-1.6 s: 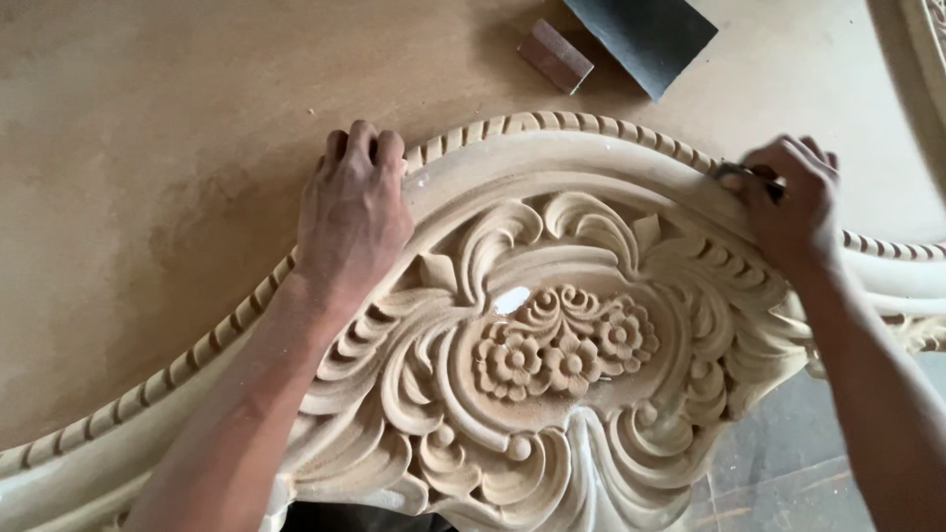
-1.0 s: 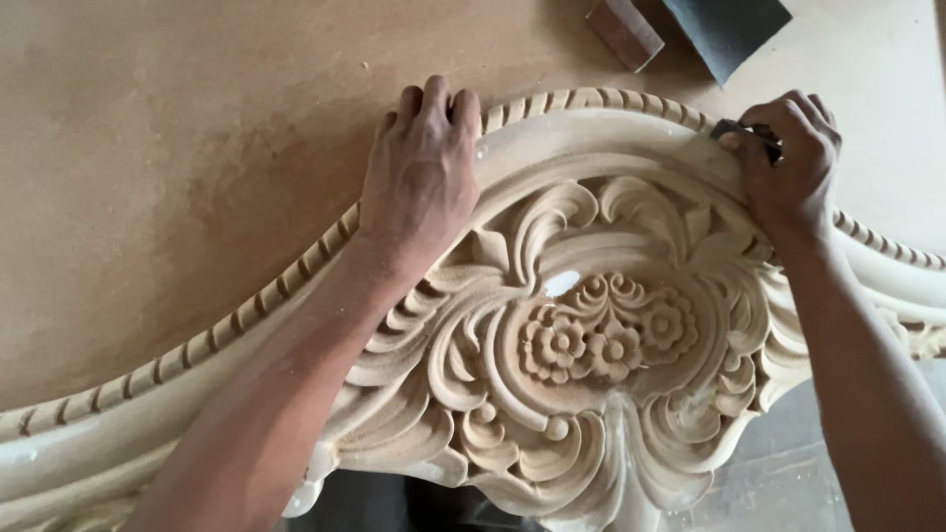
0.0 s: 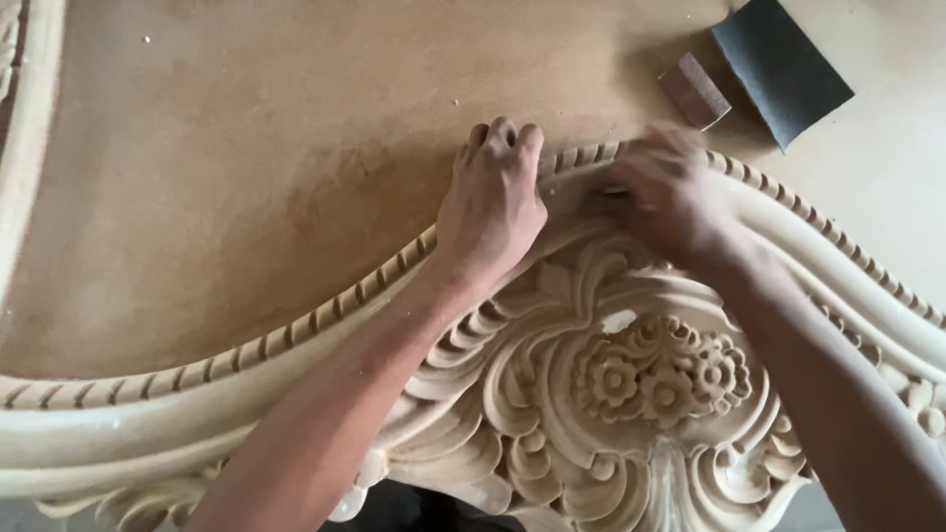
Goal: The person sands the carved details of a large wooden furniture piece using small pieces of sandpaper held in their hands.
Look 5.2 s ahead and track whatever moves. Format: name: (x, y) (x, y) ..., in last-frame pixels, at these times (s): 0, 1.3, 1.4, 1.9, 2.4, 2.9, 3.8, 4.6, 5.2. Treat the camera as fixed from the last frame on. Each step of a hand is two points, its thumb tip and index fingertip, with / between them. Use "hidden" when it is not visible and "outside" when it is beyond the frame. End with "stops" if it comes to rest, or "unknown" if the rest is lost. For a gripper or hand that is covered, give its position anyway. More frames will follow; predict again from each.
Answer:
small folded dark gray sandpaper: (613, 194) hidden hidden (215, 319) outside outside outside (863, 311) (881, 320)
left hand: (516, 173)/(528, 152) (265, 333)/(277, 303) (272, 327)/(283, 302) (230, 308)/(234, 303) outside outside outside (632, 315)/(676, 281) (760, 279)/(772, 252)
right hand: (623, 197)/(615, 182) (509, 238)/(481, 248) (567, 183)/(560, 183) (310, 408)/(261, 374) (270, 374)/(269, 399) outside (170, 481)/(154, 445) (844, 306)/(861, 308) (844, 307)/(865, 311)

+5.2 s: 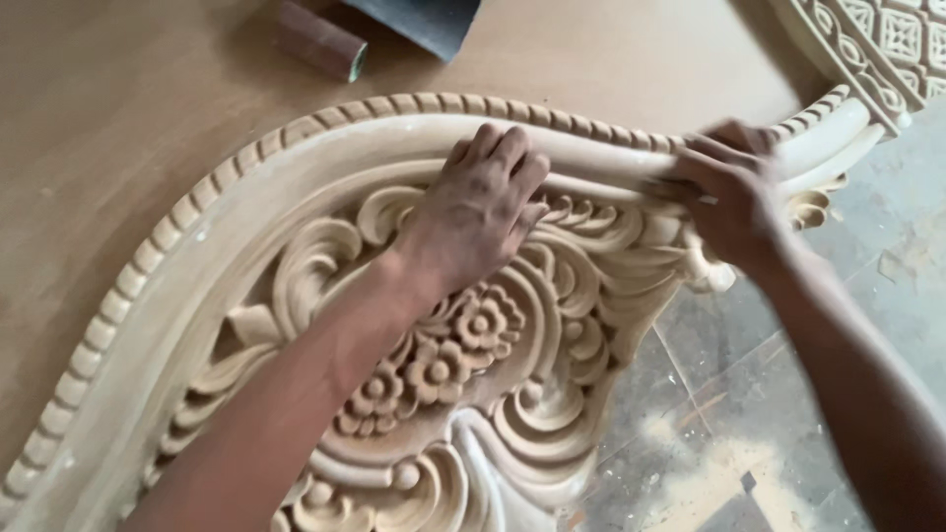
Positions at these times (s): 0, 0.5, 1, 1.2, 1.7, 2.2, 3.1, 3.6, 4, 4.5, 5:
small folded dark gray sandpaper: (680, 189) (669, 184) (658, 178) (653, 176) (313, 184) (54, 412) outside outside outside outside outside
left hand: (528, 211)/(534, 173) (543, 193)/(547, 158) (519, 190)/(515, 176) (473, 162)/(497, 139) (229, 308)/(227, 247) outside outside outside outside outside outside
right hand: (643, 190)/(663, 186) (915, 111)/(909, 116) (761, 174)/(764, 184) (640, 174)/(650, 169) (308, 184)/(303, 178) outside outside outside outside outside outside

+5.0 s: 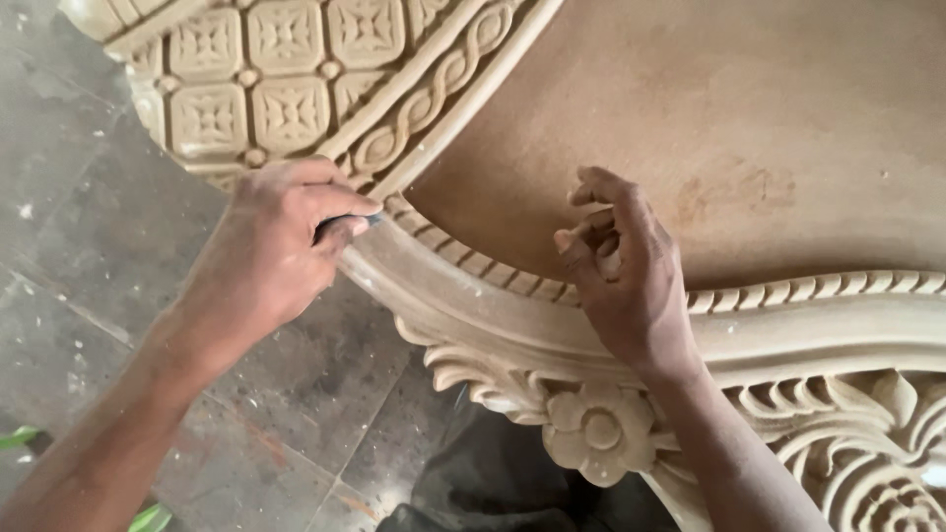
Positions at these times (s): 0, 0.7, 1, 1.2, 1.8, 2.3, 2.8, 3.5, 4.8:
small folded dark gray sandpaper: (352, 223) (478, 228) (538, 231) (620, 290) outside outside outside outside outside
left hand: (364, 223)/(377, 207) (417, 187)/(428, 194) (545, 242)/(549, 226) (626, 299)/(611, 281) (909, 229)/outside outside (939, 236)/outside outside outside
right hand: (561, 237)/(581, 172) (548, 240)/(555, 166) (566, 277)/(580, 208) (635, 311)/(644, 286) outside outside outside (945, 264)/outside outside

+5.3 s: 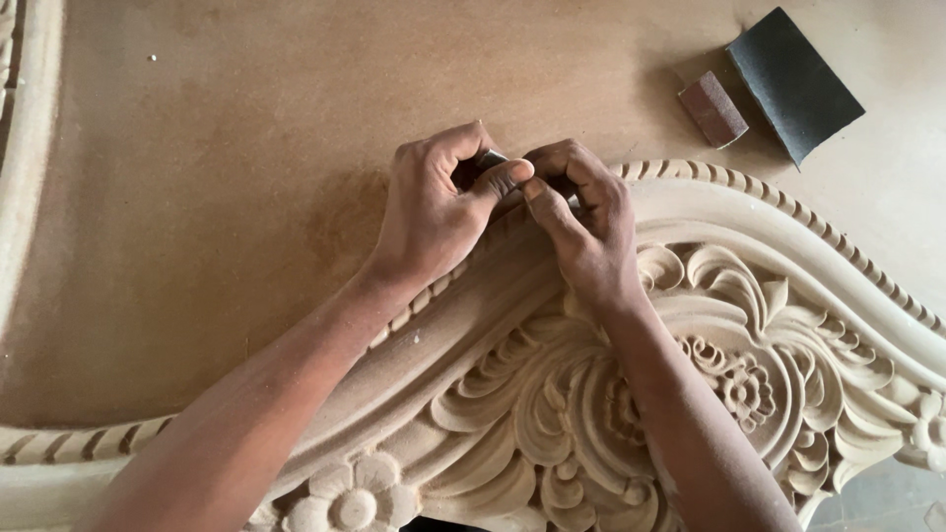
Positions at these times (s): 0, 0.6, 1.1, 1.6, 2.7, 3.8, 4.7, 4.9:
small folded dark gray sandpaper: (510, 168) (517, 175) (562, 185) (572, 166) (627, 196) (866, 415) hidden hidden
reddish-brown sandpaper roll: (712, 109) (712, 109) (714, 125) (706, 131) (711, 278) hidden hidden hidden
left hand: (529, 169)/(499, 189) (535, 165)/(492, 178) (575, 200)/(563, 171) (570, 194)/(575, 161) (590, 209)/(621, 171) (798, 440)/(859, 428) (772, 440)/(762, 440) (766, 424)/(756, 431)
right hand: (533, 186)/(525, 178) (647, 143)/(652, 117) (698, 115)/(708, 96) (665, 147)/(734, 90) (649, 278)/(751, 232) (835, 426)/(918, 445) outside outside

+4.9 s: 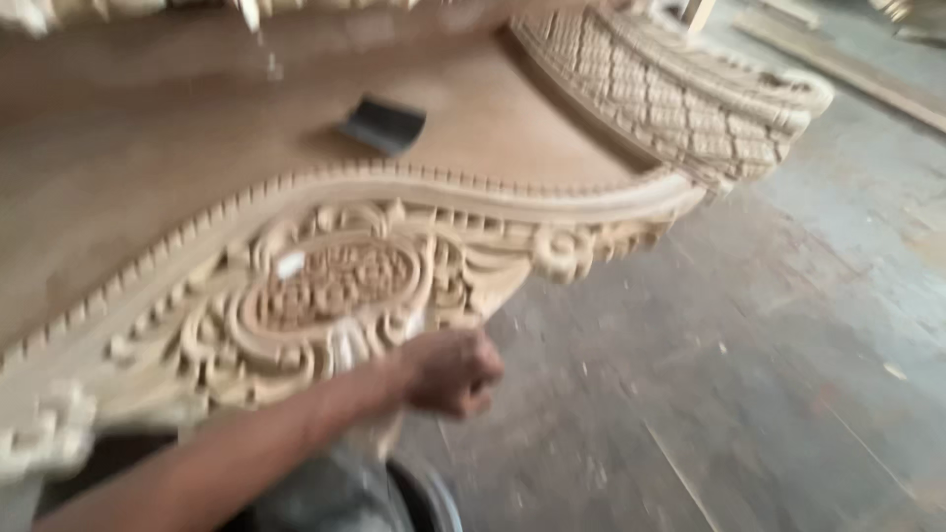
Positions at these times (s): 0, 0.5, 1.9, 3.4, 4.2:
small folded dark gray sandpaper: hidden hidden (49, 346) outside outside
left hand: (474, 384)/(455, 392) (407, 399)/(399, 401) (32, 370)/(27, 326) outside outside
right hand: (735, 340)/(788, 310) (297, 255)/(308, 178) (75, 346)/(60, 339) outside outside

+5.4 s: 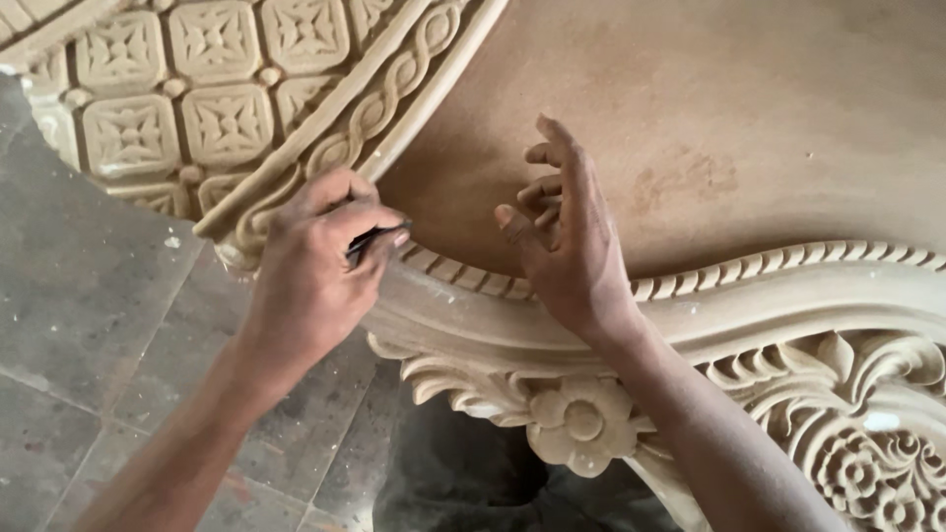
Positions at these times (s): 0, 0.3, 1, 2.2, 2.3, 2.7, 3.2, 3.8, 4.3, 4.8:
small folded dark gray sandpaper: (378, 236) (357, 244) (359, 243) (385, 256) (395, 247) (389, 257) (382, 256) (404, 272) (416, 273) (424, 258)
left hand: (403, 235)/(402, 226) (366, 244)/(370, 239) (383, 246)/(386, 233) (401, 261)/(405, 244) (418, 238)/(418, 229) (404, 260)/(409, 244) (398, 261)/(399, 241) (420, 279)/(418, 268) (429, 267)/(428, 263) (445, 251)/(442, 245)

